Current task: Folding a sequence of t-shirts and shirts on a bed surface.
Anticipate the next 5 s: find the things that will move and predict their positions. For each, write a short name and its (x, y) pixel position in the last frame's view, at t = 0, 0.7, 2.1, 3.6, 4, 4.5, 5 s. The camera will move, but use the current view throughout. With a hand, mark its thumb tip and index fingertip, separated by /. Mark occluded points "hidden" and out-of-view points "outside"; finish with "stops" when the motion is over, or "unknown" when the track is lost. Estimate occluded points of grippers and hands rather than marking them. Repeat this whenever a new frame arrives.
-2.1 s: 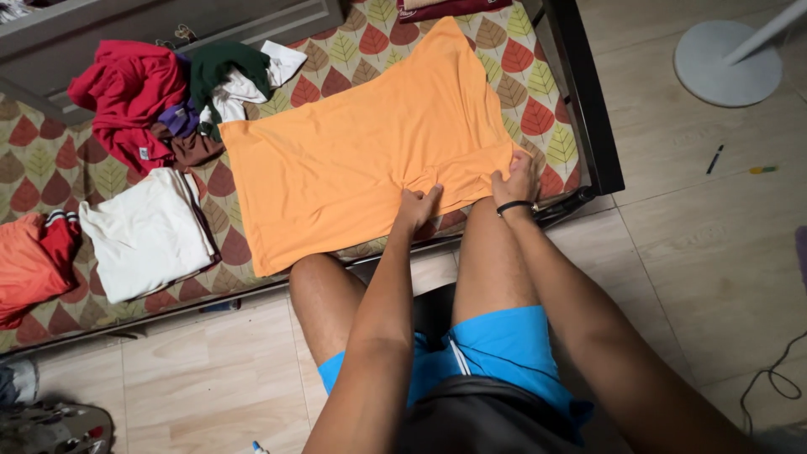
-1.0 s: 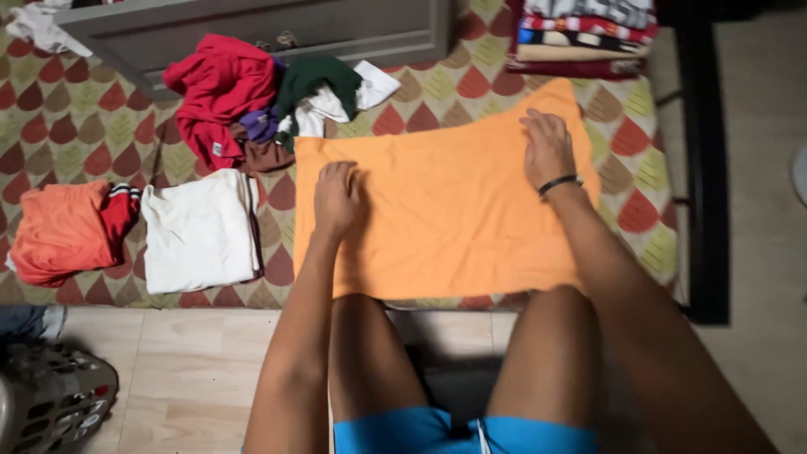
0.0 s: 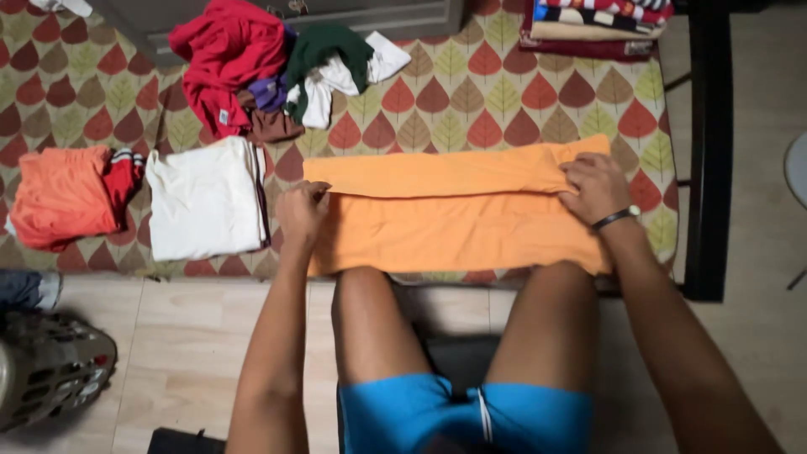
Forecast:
left hand: (325, 192)/(327, 186) (325, 218)/(321, 210) (538, 257)/(548, 242) (520, 170)/(505, 185) (519, 176)/(503, 191) (504, 170)/(493, 177) (421, 185)/(406, 158)
right hand: (563, 192)/(570, 181) (555, 216)/(565, 215) (585, 267)/(582, 255) (592, 151)/(601, 158) (566, 175)/(578, 148) (551, 185)/(580, 154) (611, 138)/(621, 140)

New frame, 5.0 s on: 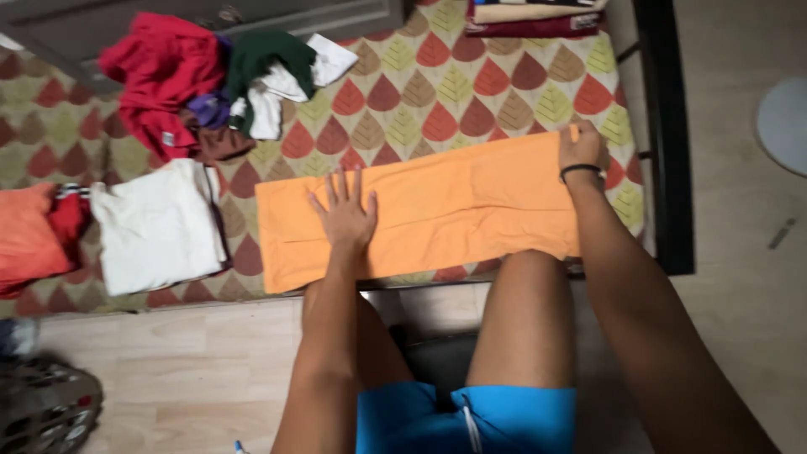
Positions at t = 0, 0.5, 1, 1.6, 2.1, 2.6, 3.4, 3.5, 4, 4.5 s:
orange t-shirt: (422, 212) (420, 210) (417, 207) (417, 203) (462, 198) stops
left hand: (372, 195)/(355, 168) (276, 211)/(241, 212) (272, 220)/(261, 232) (260, 206)/(257, 204) (397, 192)/(397, 168) (451, 204)/(443, 183) (452, 226)/(438, 195) (407, 241)/(390, 213) (383, 265)/(378, 259) (376, 217)/(365, 207)
right hand: (561, 124)/(572, 124) (502, 187)/(518, 149) (503, 195)/(524, 154) (504, 199)/(520, 158) (502, 200)/(518, 160) (502, 201)/(519, 161) (500, 198)/(517, 157) (501, 192)/(515, 158) (456, 203)/(492, 162) (462, 175)/(483, 142)

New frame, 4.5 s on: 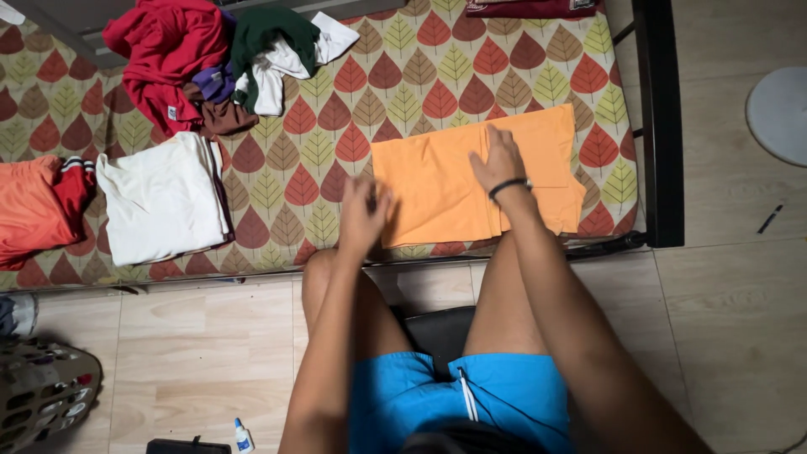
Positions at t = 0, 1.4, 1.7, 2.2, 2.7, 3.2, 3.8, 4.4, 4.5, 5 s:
orange t-shirt: (474, 179) (478, 180) (479, 180) (472, 179) (475, 180) (410, 193) (442, 186) (450, 187) (451, 187) (475, 178)
left hand: (389, 194)/(378, 185) (384, 248)/(383, 247) (387, 225)/(376, 220) (365, 153)/(364, 155) (399, 188)/(385, 173) (333, 185)/(332, 173) (495, 184)/(472, 153) (475, 255)/(479, 215) (470, 255)/(480, 216) (446, 199)/(449, 184)
right hand: (470, 156)/(491, 124) (452, 206)/(453, 175) (450, 205)/(458, 171) (449, 204)/(457, 170) (444, 208)/(456, 171) (495, 184)/(508, 164) (509, 172)/(499, 169) (472, 202)/(501, 185) (474, 205)/(506, 183) (525, 165)/(521, 145)

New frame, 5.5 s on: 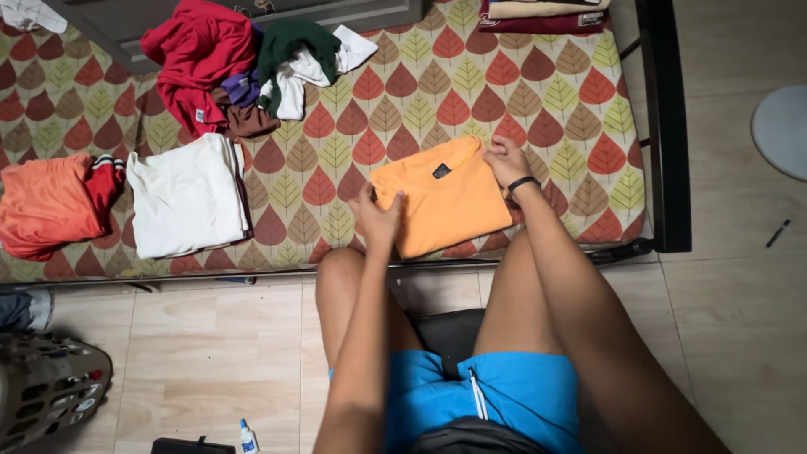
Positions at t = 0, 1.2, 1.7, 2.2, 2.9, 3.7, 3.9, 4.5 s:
orange t-shirt: (441, 198) (437, 202) (435, 204) (428, 203) (407, 249) (141, 205) (92, 157) (119, 103)
green and white t-shirt: (306, 61) (306, 61) (306, 61) (306, 61) (306, 61) (306, 61) (301, 71) (381, 49)
bunch of red, purple and brown clothes: (206, 68) (206, 68) (206, 68) (206, 68) (206, 68) (206, 68) (197, 76) (298, 76)
left hand: (402, 194)/(369, 181) (379, 179)/(372, 184) (368, 172)/(366, 176) (386, 209)/(381, 217) (368, 247)/(382, 239) (100, 218)/(115, 200) (53, 157)/(76, 148) (89, 99)/(107, 98)
right hand: (484, 152)/(493, 137) (456, 138)/(457, 138) (455, 144)/(462, 139) (471, 197)/(482, 201) (457, 227)/(439, 226) (216, 159)/(202, 139) (223, 149)/(196, 110) (319, 116)/(317, 106)

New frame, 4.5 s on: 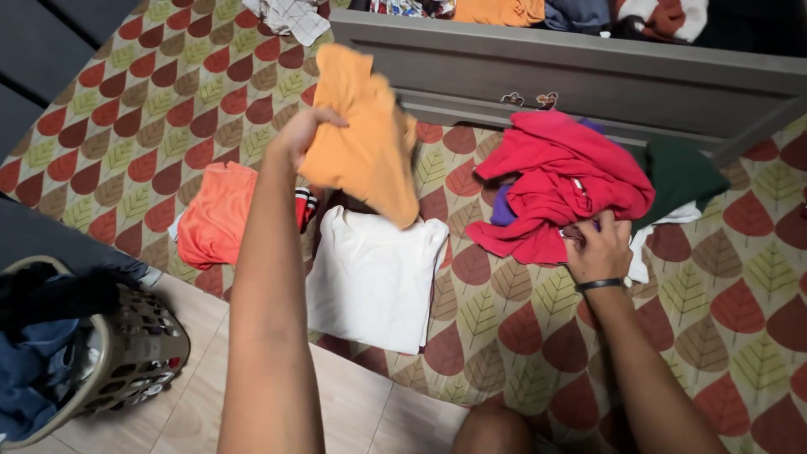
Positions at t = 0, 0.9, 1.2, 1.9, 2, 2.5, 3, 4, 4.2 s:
orange t-shirt: (363, 136) (398, 176) (404, 168) stops
green and white t-shirt: (671, 192) (664, 206) (664, 206) (655, 219) (655, 242) (693, 425) outside outside outside
bunch of red, purple and brown clothes: (565, 187) (553, 196) (556, 199) (605, 222) stops
left hand: (343, 125)/(354, 126) (433, 197)/(405, 161) (447, 206)/(425, 168) (518, 352)/(509, 312) (520, 362)/(509, 320) outside outside (569, 418)/(590, 394) (587, 364)/(597, 349)
right hand: (563, 238)/(567, 227) (561, 247)/(562, 233) (556, 253)/(558, 233) (631, 305)/(635, 298) (639, 345)/(643, 340) outside outside outside outside

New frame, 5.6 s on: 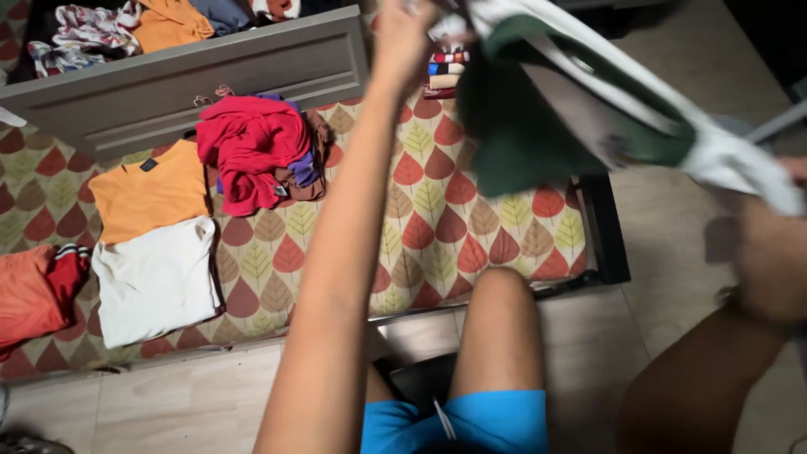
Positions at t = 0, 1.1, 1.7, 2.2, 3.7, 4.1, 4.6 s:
green and white t-shirt: (574, 101) (397, 180) (406, 176) (411, 192) (397, 234) (397, 233) (401, 238)
left hand: (440, 4)/outside (392, 286)/(361, 294) (384, 290)/(367, 300) (297, 288)/(309, 281) (297, 242)/(286, 235) (281, 238)/(270, 247) (305, 156)/(282, 137)
right hand: (722, 185)/(753, 181) (542, 190)/(559, 178) (546, 171)/(552, 169) (613, 222)/(608, 217) (487, 248)/(510, 216) (488, 245)/(512, 214) (469, 165)/(480, 145)

